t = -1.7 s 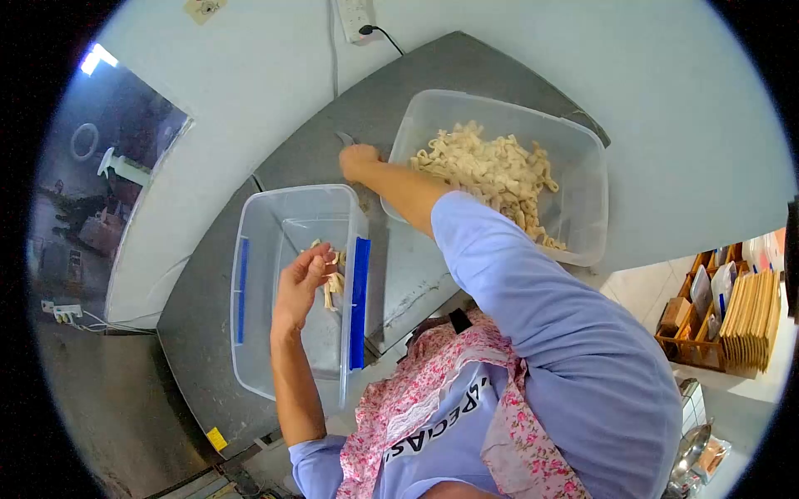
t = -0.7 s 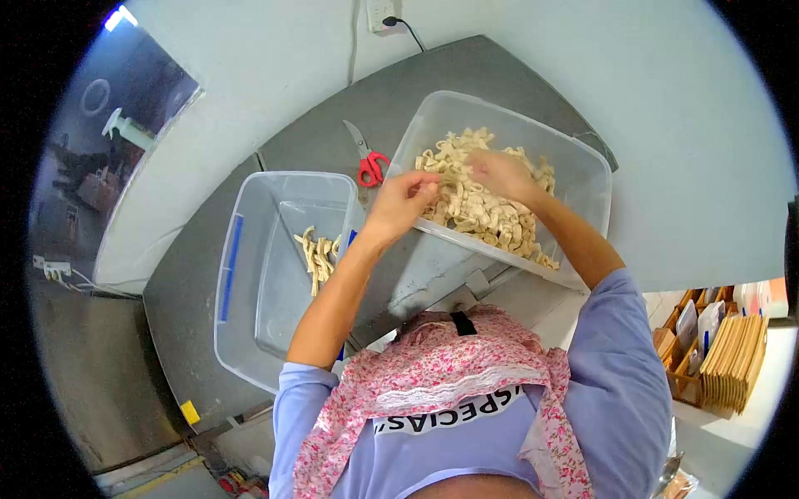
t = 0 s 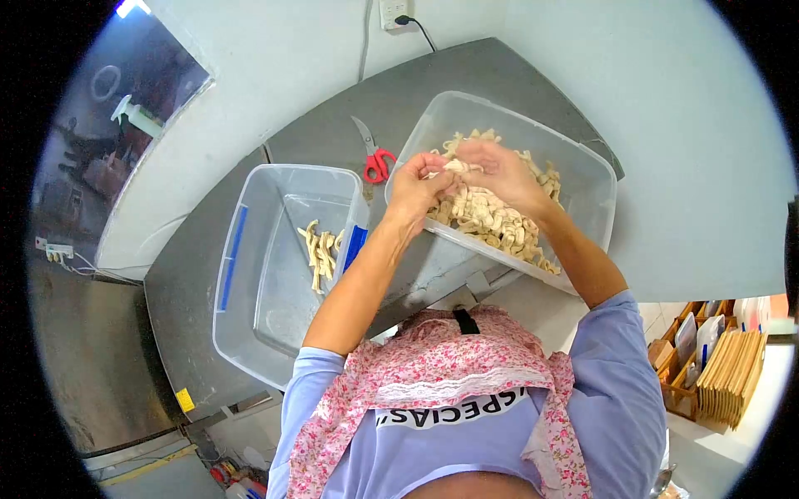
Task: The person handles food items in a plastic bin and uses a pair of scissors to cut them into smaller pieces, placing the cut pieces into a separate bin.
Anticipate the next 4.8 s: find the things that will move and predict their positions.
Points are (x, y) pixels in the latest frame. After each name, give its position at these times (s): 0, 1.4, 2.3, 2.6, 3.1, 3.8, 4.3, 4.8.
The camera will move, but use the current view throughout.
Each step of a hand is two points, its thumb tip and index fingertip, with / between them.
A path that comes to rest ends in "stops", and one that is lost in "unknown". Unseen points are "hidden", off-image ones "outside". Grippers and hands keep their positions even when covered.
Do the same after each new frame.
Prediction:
left hand: (452, 171)/(449, 165) (474, 179)/(473, 169) (471, 184)/(468, 175) (469, 192)/(467, 183) (471, 201)/(475, 191) (462, 182)/(458, 176) (471, 174)/(472, 176) (472, 171)/(466, 169)
right hand: (462, 177)/(460, 149) (493, 167)/(500, 139) (482, 174)/(483, 144) (485, 181)/(481, 148) (478, 195)/(464, 155) (489, 166)/(486, 169) (491, 151)/(493, 153) (484, 153)/(486, 143)

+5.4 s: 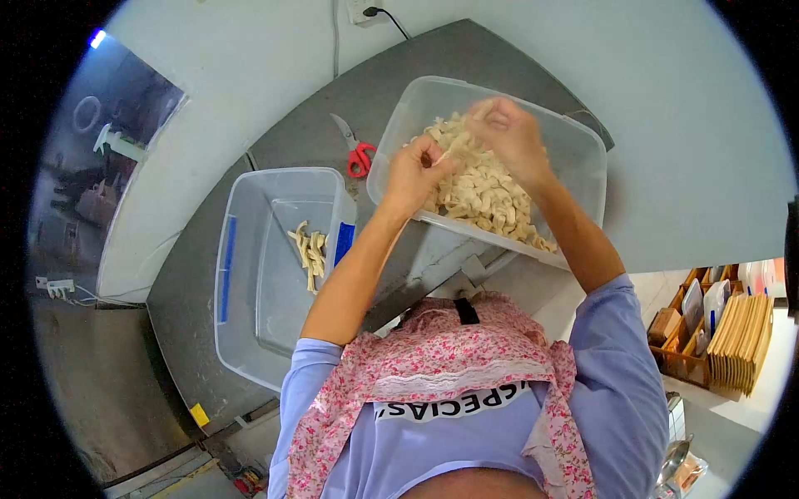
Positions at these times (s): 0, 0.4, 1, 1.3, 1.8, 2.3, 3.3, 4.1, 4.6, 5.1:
clear plastic bin with blue latches: (283, 272) (283, 272) (283, 272) (283, 272) (283, 272) (283, 272) (283, 272) (291, 277) (273, 266) (296, 104)
clear plastic bin full of pale food strips: (489, 170) (489, 170) (489, 170) (489, 170) (489, 170) (489, 170) (489, 170) (498, 181) (506, 175) (492, 164)
long pale food strip: hidden hidden hidden hidden hidden (467, 153) (599, 189) (613, 211) (617, 212) (607, 223)
left hand: (452, 162)/(448, 161) (445, 158)/(444, 159) (454, 154)/(453, 156) (465, 166)/(458, 166) (453, 156)/(445, 162) (453, 161)/(456, 152) (533, 186)/(530, 178) (304, 325)/(341, 301) (304, 330)/(313, 317) (261, 180)/(270, 172)
right hand: (469, 123)/(472, 114) (470, 122)/(471, 114) (486, 176)/(483, 164) (476, 171)/(469, 155) (467, 163)/(461, 148) (485, 149)/(476, 136) (627, 130)/(613, 132) (596, 214)/(590, 218) (598, 223)/(591, 212) (588, 261)/(583, 255)

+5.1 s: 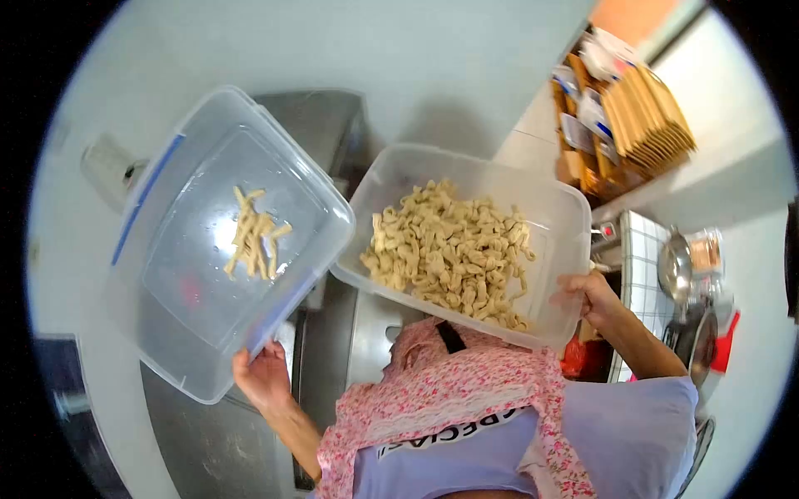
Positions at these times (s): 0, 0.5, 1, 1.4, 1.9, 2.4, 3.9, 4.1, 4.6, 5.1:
clear plastic bin with blue latches: (227, 243) (334, 149) outside outside outside outside outside outside outside (194, 4)
clear plastic bin full of pale food strips: (464, 247) (454, 224) (416, 131) (373, 95) (440, 28) (428, 1) outside outside outside outside
long pale food strip: (570, 247) (577, 292) (560, 169) (539, 100) (515, 45) (487, 8) outside outside outside hidden
left hand: (242, 349)/(244, 333) (225, 225)/(258, 215) (269, 45)/(287, 49) outside outside outside outside outside outside (203, 0)/(203, 3)
right hand: (569, 288)/(560, 281) (535, 298)/(539, 297) (518, 231)/(517, 234) (463, 154)/(466, 159) (488, 46)/(488, 50) (469, 10)/(469, 15) outside outside outside outside

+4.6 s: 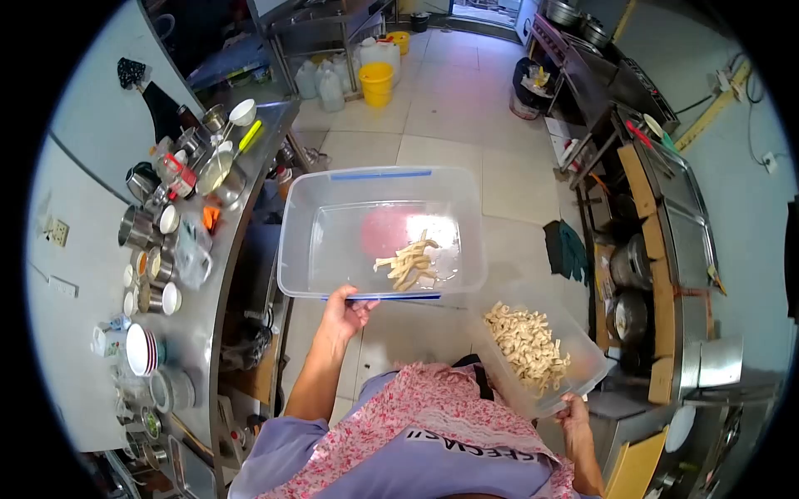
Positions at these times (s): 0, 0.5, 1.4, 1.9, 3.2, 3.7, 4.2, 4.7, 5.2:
clear plastic bin with blue latches: (381, 233) (413, 110) (413, 21) outside outside stops
clear plastic bin full of pale food strips: (537, 349) (543, 210) (503, 71) (484, 41) outside outside outside outside outside
long pale food strip: (583, 398) hidden hidden hidden outside outside hidden hidden hidden
left hand: (352, 292)/(355, 294) (398, 139)/(405, 143) (411, 29)/(412, 31) (409, 2)/(410, 4) outside outside outside outside outside
right hand: (566, 395)/(566, 393) (580, 213)/(580, 217) (526, 62)/(527, 63) (504, 29)/(504, 32) outside outside outside outside outside

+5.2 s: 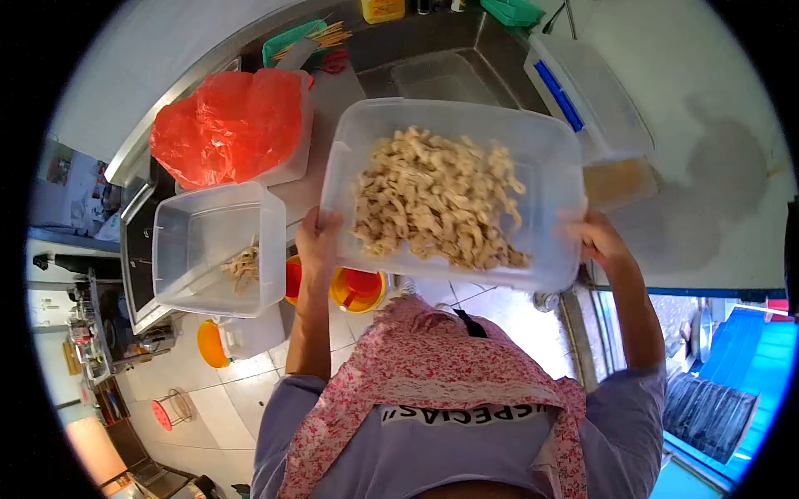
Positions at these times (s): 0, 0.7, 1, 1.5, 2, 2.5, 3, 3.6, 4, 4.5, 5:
clear plastic bin full of pale food strips: (454, 193) (409, 152) (401, 152) stops
long pale food strip: hidden (493, 53) (421, 95) (423, 135) (459, 152) (401, 118) (401, 111) (376, 118) (374, 125) (344, 196) (321, 364)
left hand: (339, 215)/(338, 215) (321, 194)/(302, 194) (365, 145)/(364, 137) (387, 184)/(390, 167) (388, 164)/(383, 161) (404, 116)/(401, 115) (392, 138)/(387, 139) (374, 128)/(375, 130) (375, 134)/(369, 132) (369, 187)/(349, 177) (332, 356)/(338, 354)
right hand: (569, 226)/(562, 222) (493, 65)/(488, 65) (421, 99)/(425, 101) (428, 138)/(422, 140) (460, 146)/(461, 145) (411, 120)/(400, 124) (413, 103)/(413, 103) (383, 117)/(385, 122) (378, 123)/(382, 125) (359, 192)/(347, 188) (332, 335)/(319, 334)

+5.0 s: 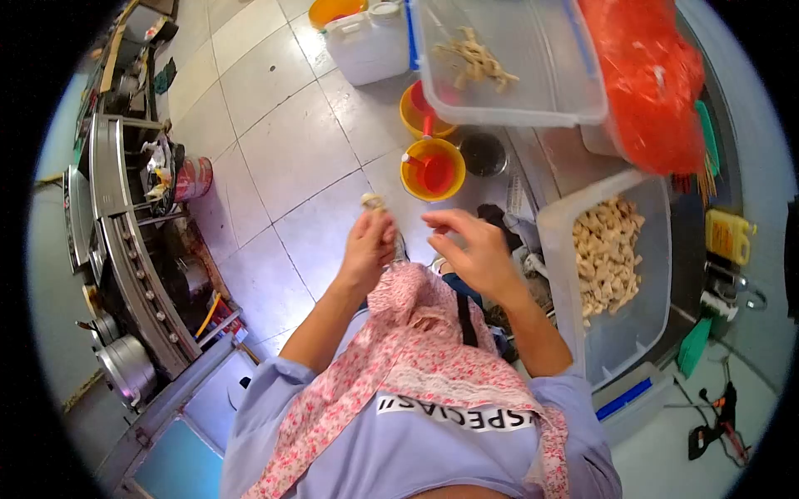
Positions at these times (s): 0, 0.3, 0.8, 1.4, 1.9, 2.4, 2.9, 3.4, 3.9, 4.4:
long pale food strip: (372, 203) (317, 241) (338, 253) (350, 245) (349, 240) (457, 201) (707, 329) (705, 234) (686, 203) (686, 203)
red plastic water scoop with white-tipped handle: (434, 172) (434, 172) (434, 172) (427, 167) (433, 174) (446, 195) (701, 318) (701, 234) (686, 203) (703, 223)
left hand: (385, 213)/(387, 220) (321, 241)/(326, 237) (344, 271)/(348, 268) (355, 265)/(359, 263) (352, 252)/(358, 250) (445, 207)/(452, 177) (519, 256)/(539, 247) (621, 258)/(628, 254) (617, 258)/(622, 253) (613, 266)/(611, 260)
right hand: (434, 241)/(431, 216) (407, 193)/(406, 195) (416, 153)/(414, 161) (428, 178)/(428, 180) (434, 207)/(439, 203) (466, 276)/(474, 258) (657, 395)/(664, 373) (686, 280)/(686, 271) (674, 242)/(673, 238) (650, 283)/(651, 276)

